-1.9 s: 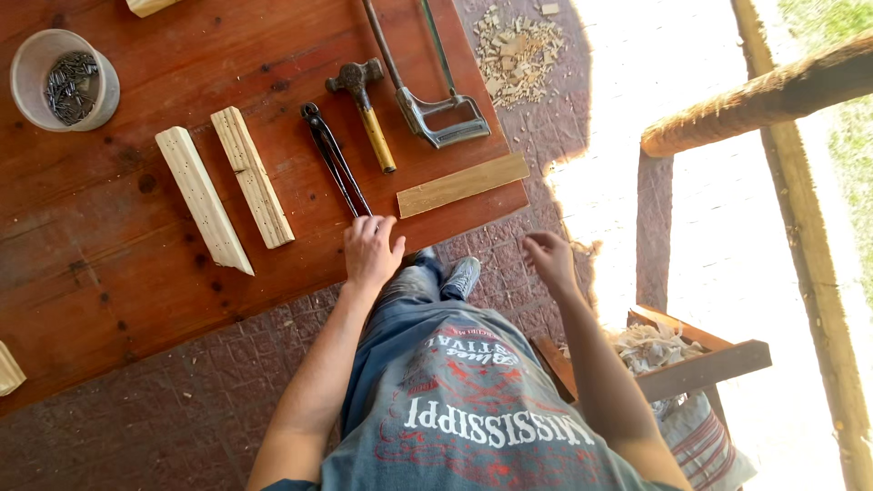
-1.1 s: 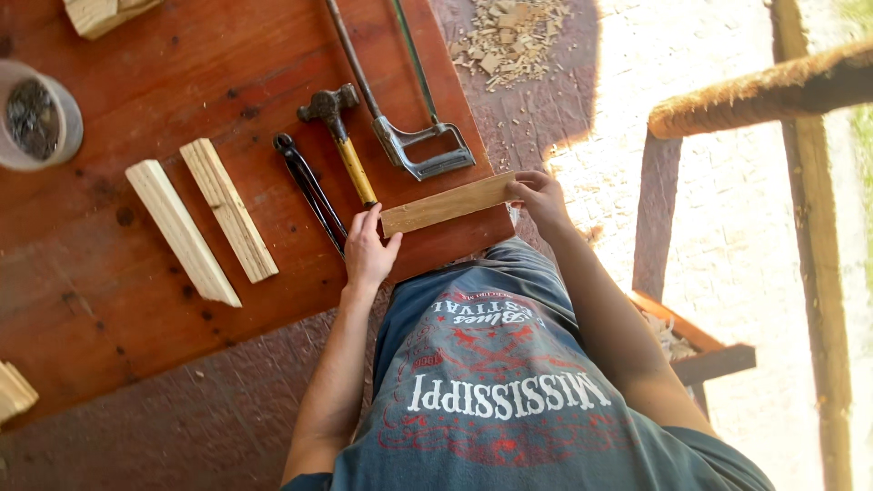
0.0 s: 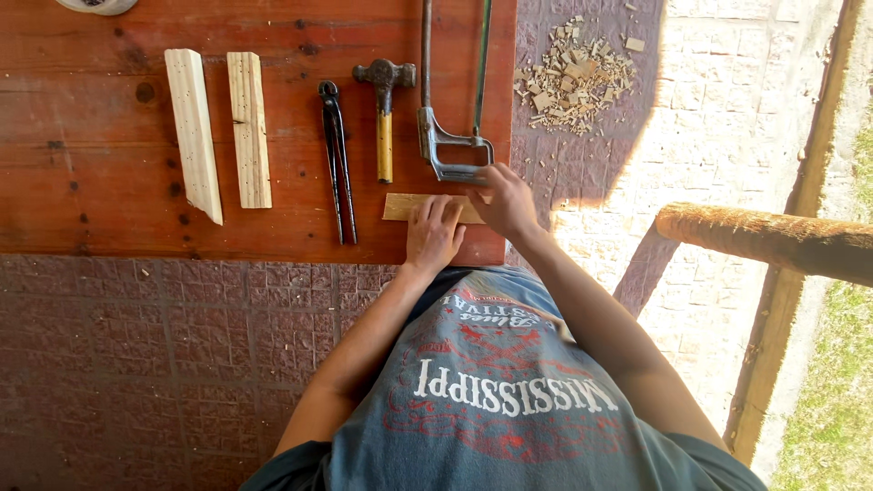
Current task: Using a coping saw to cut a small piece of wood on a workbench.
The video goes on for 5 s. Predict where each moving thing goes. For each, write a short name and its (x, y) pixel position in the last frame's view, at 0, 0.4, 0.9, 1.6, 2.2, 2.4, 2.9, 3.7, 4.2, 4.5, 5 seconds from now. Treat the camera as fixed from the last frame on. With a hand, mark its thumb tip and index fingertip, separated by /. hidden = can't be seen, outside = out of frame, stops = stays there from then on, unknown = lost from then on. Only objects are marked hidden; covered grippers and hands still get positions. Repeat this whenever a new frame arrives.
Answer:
metal-framed hand saw: (456, 79) (456, 76) (463, 78) (531, 75) (616, 168) (606, 174) (588, 184) (553, 191) (547, 182) (545, 180) (550, 190)
left hand: (465, 229)/(461, 210) (462, 231)/(461, 213) (462, 231)/(461, 213) (478, 229)/(475, 205) (503, 195)/(499, 169) (499, 193)/(495, 165) (501, 184)/(495, 158) (509, 178)/(505, 148) (507, 177)/(505, 149) (507, 179)/(504, 150) (508, 186)/(502, 155)
right hand: (472, 192)/(477, 176) (451, 194)/(450, 167) (456, 191)/(461, 172) (527, 164)/(538, 183) (600, 246)/(601, 267) (594, 251)/(592, 270) (577, 257)/(577, 278) (543, 253)/(541, 275) (529, 244)/(528, 270) (527, 241)/(527, 264) (538, 249)/(539, 272)

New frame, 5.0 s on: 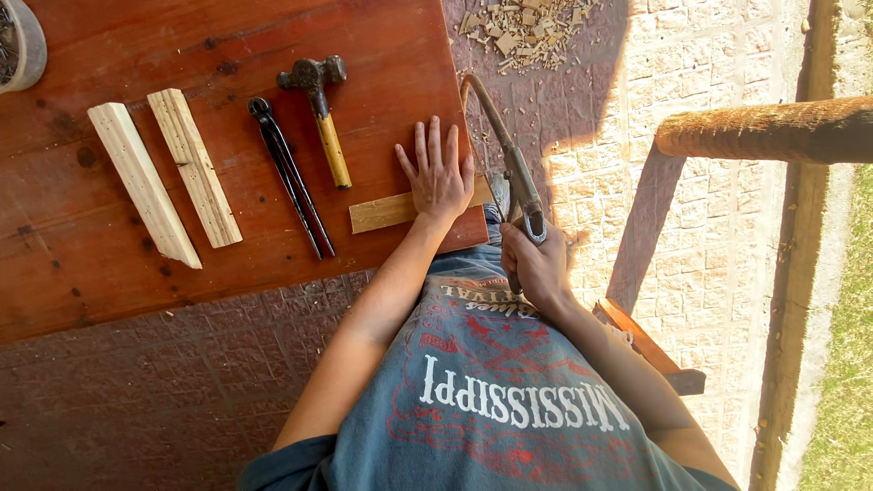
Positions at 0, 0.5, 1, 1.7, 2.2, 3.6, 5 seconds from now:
metal-framed hand saw: (502, 164) (507, 164) (502, 173) (502, 172) (503, 171) (507, 185) (507, 183)
right hand: (506, 227)/(512, 252) (510, 226)/(515, 244) (502, 234)/(506, 254) (505, 238)/(507, 255) (508, 236)/(512, 257) (509, 257)/(513, 277) (508, 256)/(512, 277)

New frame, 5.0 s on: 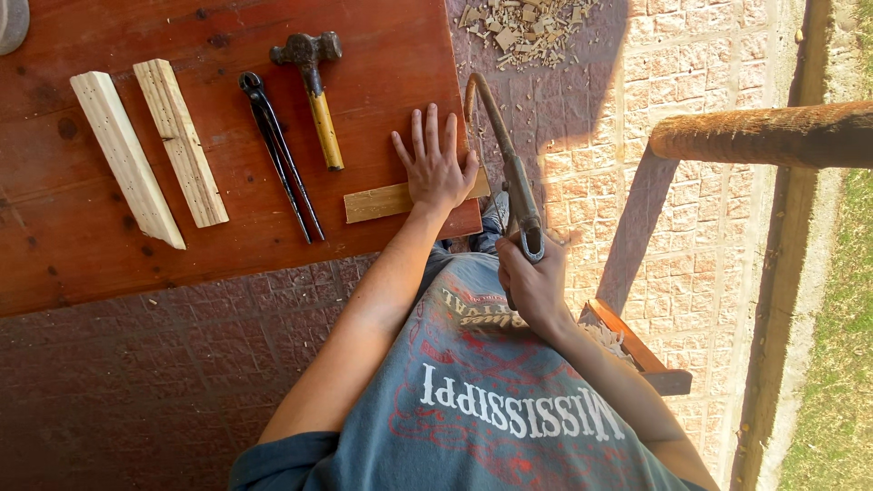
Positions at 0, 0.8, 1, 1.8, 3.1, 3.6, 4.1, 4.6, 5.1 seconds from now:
metal-framed hand saw: (502, 168) (500, 170) (502, 172) (500, 165) (501, 155) (502, 145) (492, 132) stops
right hand: (500, 242)/(504, 264) (500, 246)/(503, 265) (502, 251)/(505, 269) (502, 236)/(504, 255) (505, 228)/(505, 248) (500, 218)/(504, 232) (494, 202)/(497, 216) (490, 182)/(492, 197) (491, 197)/(493, 212)

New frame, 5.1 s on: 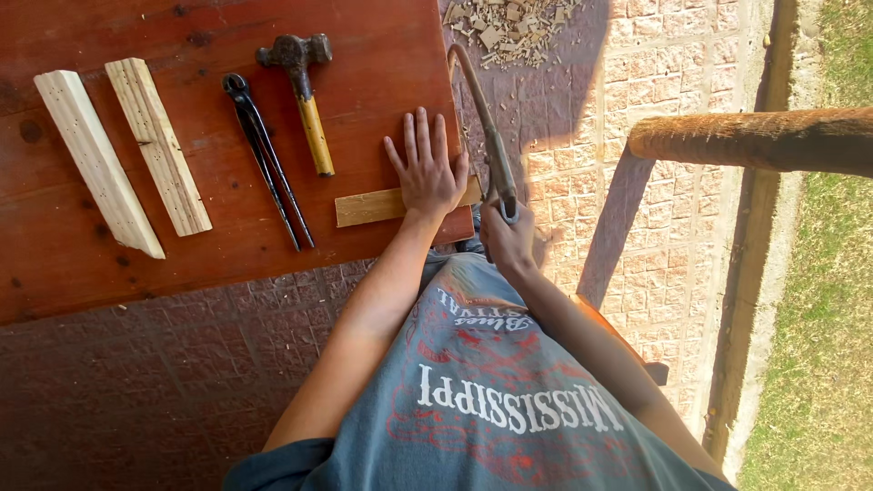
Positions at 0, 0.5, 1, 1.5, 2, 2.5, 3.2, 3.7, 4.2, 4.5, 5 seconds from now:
metal-framed hand saw: (486, 136) (489, 158) (495, 157) (500, 151) (498, 155) (494, 150) (494, 154) (493, 148) (491, 141) (501, 167) (503, 174)
right hand: (484, 207)/(485, 223) (489, 229)/(493, 253) (504, 225)/(510, 247) (505, 224)/(511, 240) (505, 222)/(512, 238) (498, 212)/(502, 229) (500, 218)/(505, 235) (497, 217)/(503, 232) (491, 206)/(497, 221) (503, 246)/(510, 262) (505, 250)/(508, 269)

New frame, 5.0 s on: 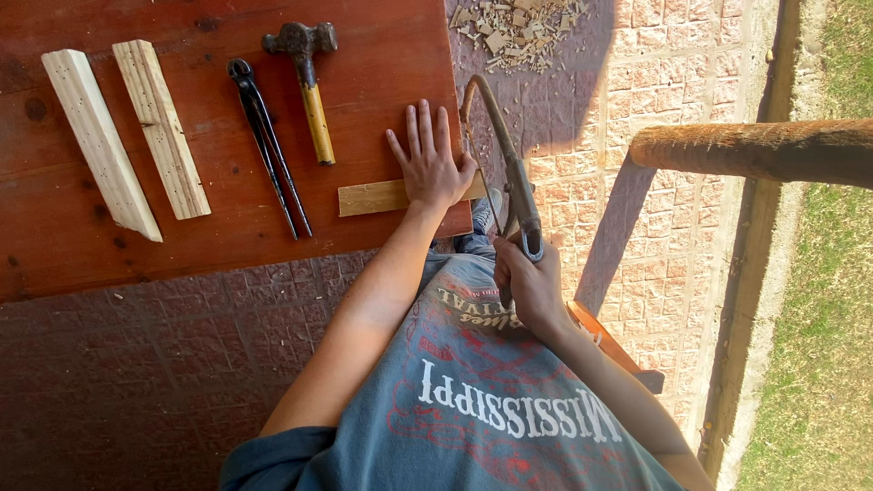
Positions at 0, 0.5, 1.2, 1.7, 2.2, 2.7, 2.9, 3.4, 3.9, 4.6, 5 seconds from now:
metal-framed hand saw: (502, 168) (498, 152) (496, 154) (494, 165) (501, 176) (505, 178) (508, 172) (487, 129) (491, 140) stops
right hand: (501, 244)/(504, 263) (500, 222)/(504, 241) (495, 227)/(500, 246) (489, 232)/(496, 244) (501, 243)/(501, 267) (504, 242)/(506, 264) (507, 242)/(514, 261) (491, 180)/(493, 191) (492, 190)/(496, 205) stops

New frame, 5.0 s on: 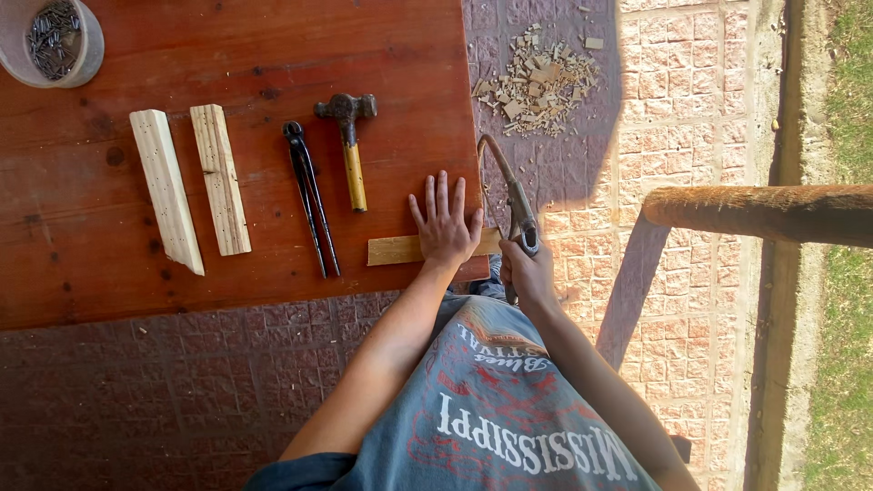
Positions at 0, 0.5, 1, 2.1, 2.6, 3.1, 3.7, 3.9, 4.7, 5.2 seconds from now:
metal-framed hand saw: (505, 195) (504, 196) (508, 203) (512, 211) (512, 216) (513, 221) (519, 229) (520, 234) (524, 232) (521, 218)
right hand: (504, 243)/(509, 256) (504, 242)/(510, 256) (507, 247)/(515, 261) (513, 265)/(518, 277) (515, 273)/(520, 283) (516, 277)/(523, 289) (519, 295)/(527, 313) (524, 306)/(528, 323) (533, 285)/(531, 302) (527, 269)/(524, 293)

